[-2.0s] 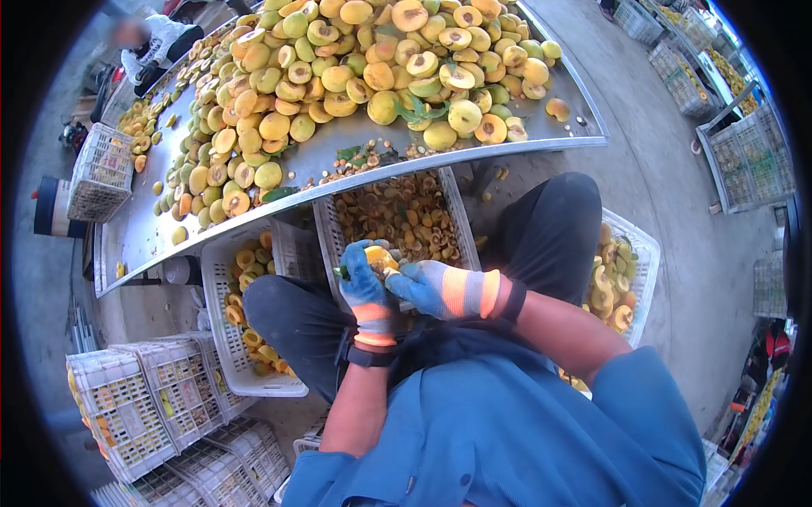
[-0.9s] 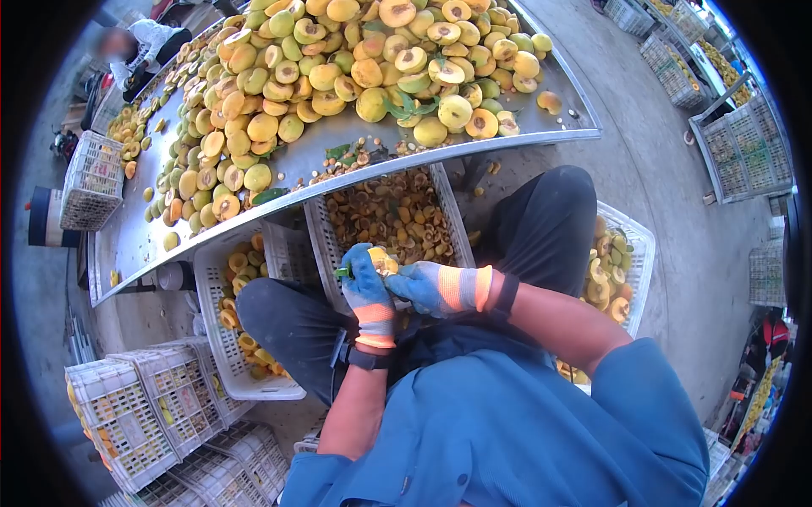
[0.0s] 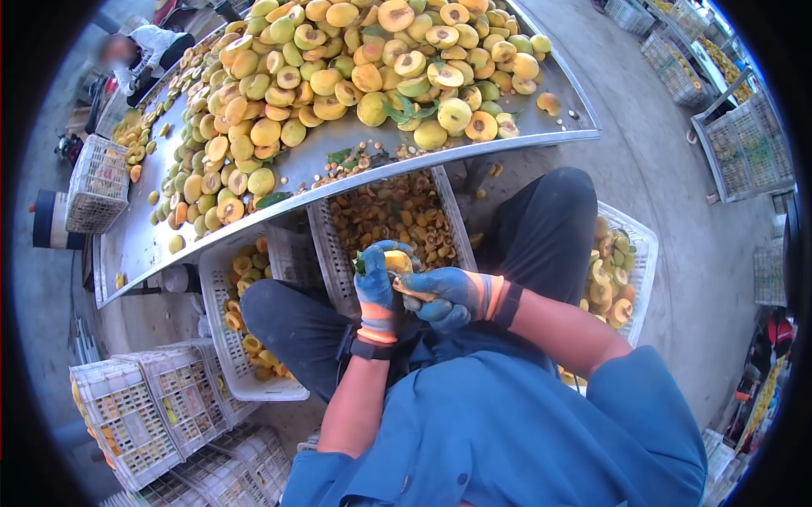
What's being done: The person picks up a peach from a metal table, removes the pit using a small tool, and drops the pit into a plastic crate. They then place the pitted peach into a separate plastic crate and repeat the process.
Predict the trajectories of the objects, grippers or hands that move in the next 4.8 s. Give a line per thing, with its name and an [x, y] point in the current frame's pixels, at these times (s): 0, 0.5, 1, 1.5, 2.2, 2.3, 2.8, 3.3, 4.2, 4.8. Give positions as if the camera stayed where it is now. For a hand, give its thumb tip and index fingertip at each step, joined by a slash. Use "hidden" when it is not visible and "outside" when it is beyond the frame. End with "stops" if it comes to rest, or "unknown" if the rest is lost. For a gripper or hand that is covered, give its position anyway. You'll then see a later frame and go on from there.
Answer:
small metal pitting tool: [403, 286] [401, 288] [401, 269] [398, 259] [374, 201] [361, 204] [378, 253] [383, 261] [382, 272] [388, 276]
yellow peach half: [397, 261] [392, 261] [216, 312] hidden hidden hidden hidden hidden hidden hidden
yellow peach half: hidden hidden hidden hidden [294, 178] [319, 200] [359, 249] [368, 260] [377, 264] [384, 262]
green leaf: [359, 265] [351, 261] [190, 335] [247, 167] [279, 211] [285, 219] [322, 265] [327, 262] [337, 264] [346, 275]
left hand: [372, 250]/[397, 249] [368, 245]/[390, 242] [218, 300]/[198, 295] [265, 160]/[244, 148] [265, 183]/[292, 162] [291, 202]/[320, 181] [354, 247]/[349, 228] [344, 247]/[358, 230] [356, 252]/[364, 242] [367, 252]/[375, 250]
right hand: [406, 278]/[418, 305] [401, 275]/[409, 308] [406, 280]/[413, 280] [408, 276]/[404, 270] [384, 222]/[377, 225] [373, 229]/[374, 230] [381, 268]/[386, 269] [385, 262]/[396, 294] [384, 276]/[399, 304] [389, 276]/[402, 301]

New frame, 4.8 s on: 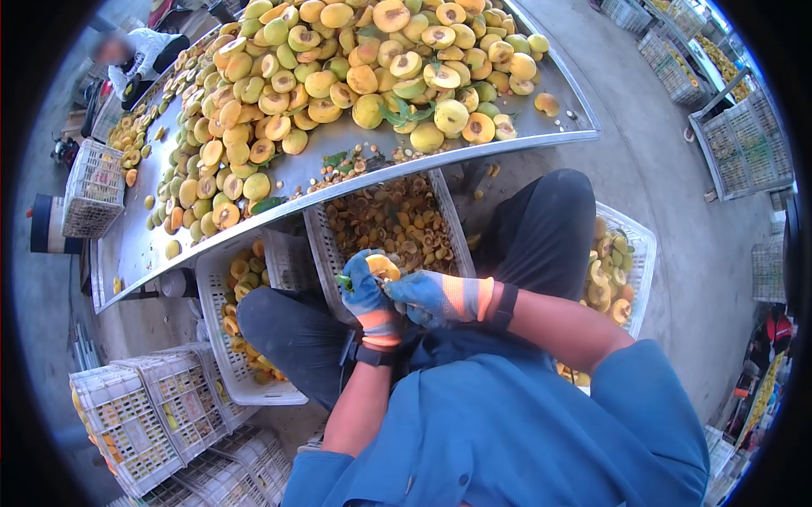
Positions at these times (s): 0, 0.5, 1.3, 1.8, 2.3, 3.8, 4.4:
small metal pitting tool: [386, 283] [389, 293] [383, 285] [381, 258] [413, 262] [432, 160] [374, 258]
greenish-yellow peach half: [256, 186] [256, 186] [256, 186] [272, 175] [387, 132] [400, 178] [352, 254]
green leaf: [344, 281] [347, 276] [191, 279] [222, 194] [341, 151] hidden hidden
left hand: [365, 258]/[372, 255] [358, 257]/[383, 254] [217, 246]/[210, 246] [245, 178]/[240, 174] [371, 156]/[356, 146] [391, 200]/[380, 148] [313, 256]/[338, 229]
right hand: [386, 283]/[400, 307] [390, 289]/[408, 314] [391, 296]/[394, 292] [391, 281]/[385, 272] [415, 275]/[423, 274] [419, 172]/[409, 182] [382, 279]/[386, 272]

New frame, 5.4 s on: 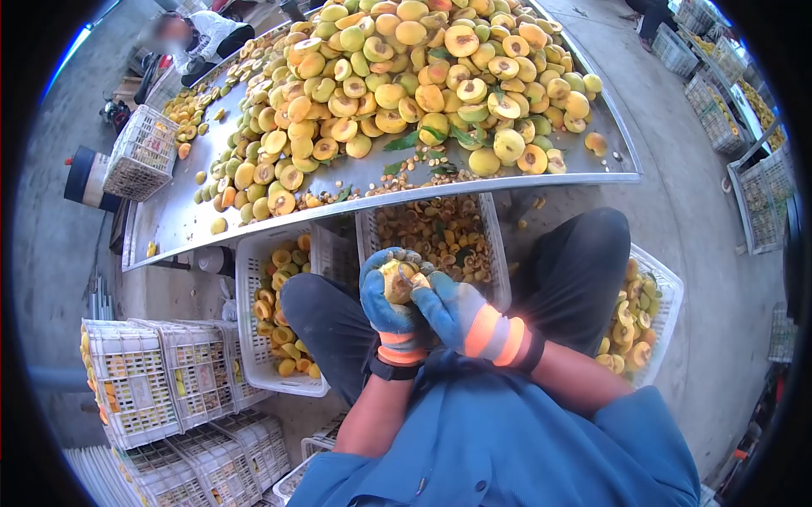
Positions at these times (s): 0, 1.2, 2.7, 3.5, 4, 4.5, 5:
small metal pitting tool: [419, 280] [414, 283] [419, 300] [414, 292] [415, 294] [419, 289] [419, 297]
left hand: [412, 273]/[394, 256] [378, 280]/[390, 259] [366, 273]/[382, 256] [381, 280]/[396, 263] [391, 276]/[405, 264] [393, 268]/[409, 260] [380, 267]/[408, 270]
right hand: [424, 300]/[416, 286] [423, 312]/[413, 291] [425, 321]/[425, 314] [433, 321]/[424, 308] [431, 325]/[422, 311] [423, 295]/[432, 321] [419, 304]/[428, 323]

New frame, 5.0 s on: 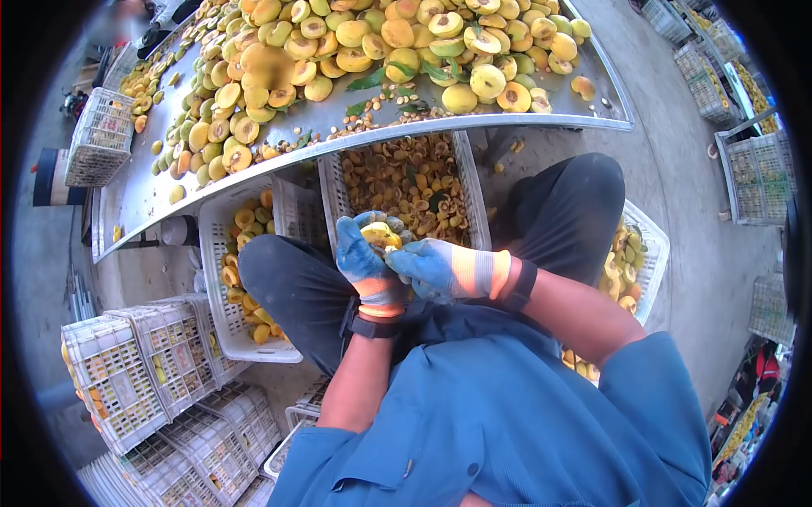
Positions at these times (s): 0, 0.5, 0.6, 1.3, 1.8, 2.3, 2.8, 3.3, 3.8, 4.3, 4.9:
small metal pitting tool: [390, 250] [393, 254] [399, 251] [433, 264] [416, 223] [406, 218] [377, 191] [389, 210] [385, 225] [384, 225] [392, 239]
greenish-yellow peach half: [379, 237] [390, 237] [396, 236] [421, 230] [200, 291] hidden hidden hidden hidden hidden hidden
orange-yellow peach half: [237, 157] [237, 157] [237, 157] [237, 157] [237, 157] [235, 157] [249, 169] [366, 209] [366, 226] [370, 224] [379, 232]
left hand: [342, 219]/[376, 220] [364, 220]/[391, 224] [363, 212]/[392, 215] [397, 205]/[418, 214] [201, 273]/[183, 274] [231, 159]/[212, 156] [241, 161]/[246, 143] [334, 205]/[350, 176] [363, 222]/[357, 202] [346, 220]/[359, 197] [391, 219]/[382, 211]
right hand: [390, 258]/[402, 279] [398, 266]/[405, 285] [412, 268]/[415, 283] [429, 246]/[431, 280] [416, 236]/[425, 239] [412, 233]/[416, 241] [388, 219]/[381, 217] [399, 235]/[392, 220] [398, 254]/[392, 244] [396, 251]/[396, 251] [405, 264]/[396, 262]

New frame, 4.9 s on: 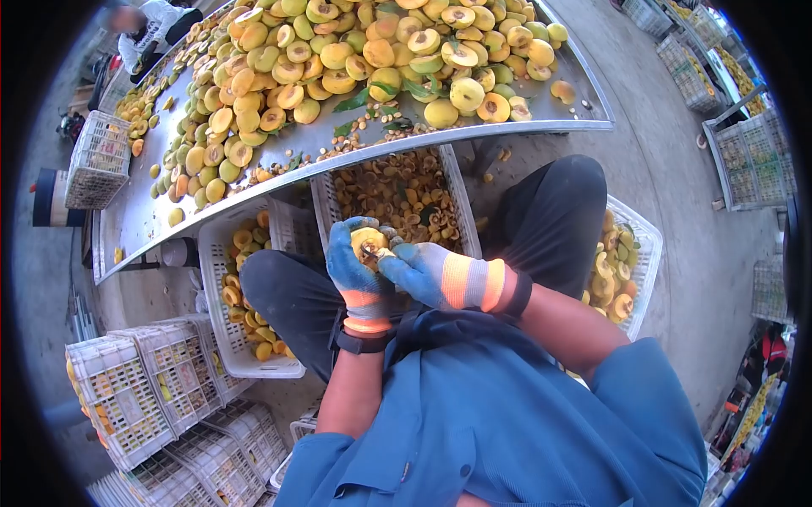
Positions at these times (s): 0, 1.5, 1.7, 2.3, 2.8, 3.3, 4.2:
small metal pitting tool: [379, 252] [404, 263] [402, 260] [419, 214] [376, 200] [405, 233] [397, 257]
yellow peach half: [306, 110] [306, 110] [306, 110] [337, 92] [345, 195] [369, 242] [388, 251]
left hand: [377, 234]/[368, 226] [229, 265]/[210, 265] [263, 186]/[248, 177] [337, 83]/[322, 90] [320, 202]/[348, 176] [395, 246]/[355, 223] [377, 236]/[385, 227]
right hand: [392, 275]/[385, 274] [407, 268]/[415, 266] [403, 265]/[414, 268] [428, 237]/[425, 225] [384, 213]/[378, 229] [409, 253]/[408, 254] [398, 274]/[393, 282]

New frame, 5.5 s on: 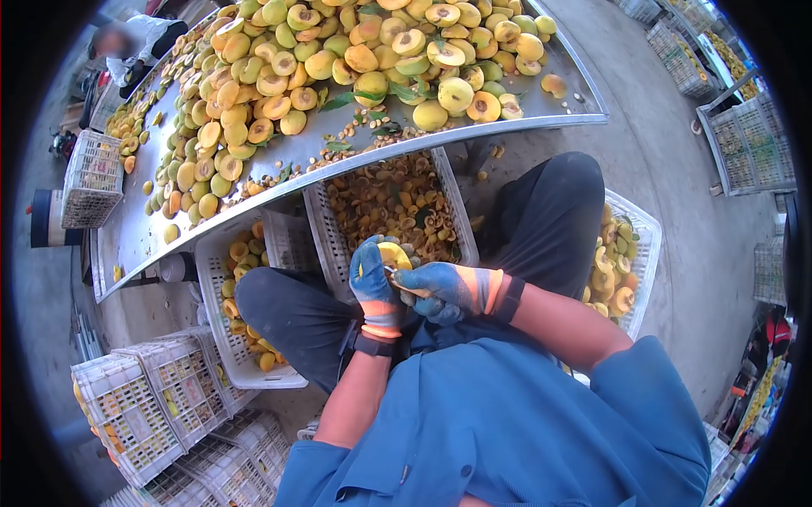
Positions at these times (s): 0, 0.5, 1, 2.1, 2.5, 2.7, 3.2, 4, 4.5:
small metal pitting tool: [396, 278] [393, 266] [414, 252] [394, 222] [396, 244] [393, 248] [381, 258] [394, 264] [405, 274]
yellow peach half: [388, 259] [293, 263] hidden hidden hidden hidden hidden hidden hidden
peach half with leaf: [370, 89] [370, 89] [370, 89] [356, 226] [363, 243] [365, 248] [369, 247] [382, 250] [395, 248]
left hand: [366, 248]/[380, 238] [304, 255]/[280, 244] [348, 110]/[327, 104] [333, 225]/[336, 200] [376, 243]/[350, 221] [384, 246]/[350, 232] [338, 244]/[356, 226] [365, 250]/[369, 236] [368, 246]/[389, 229]
right hand: [399, 277]/[412, 301] [394, 278]/[410, 280] [415, 261]/[423, 256] [394, 235]/[390, 246] [397, 261]/[397, 275] [391, 258]/[391, 284] [384, 277]/[384, 286] [391, 273]/[403, 293] [404, 266]/[417, 291]

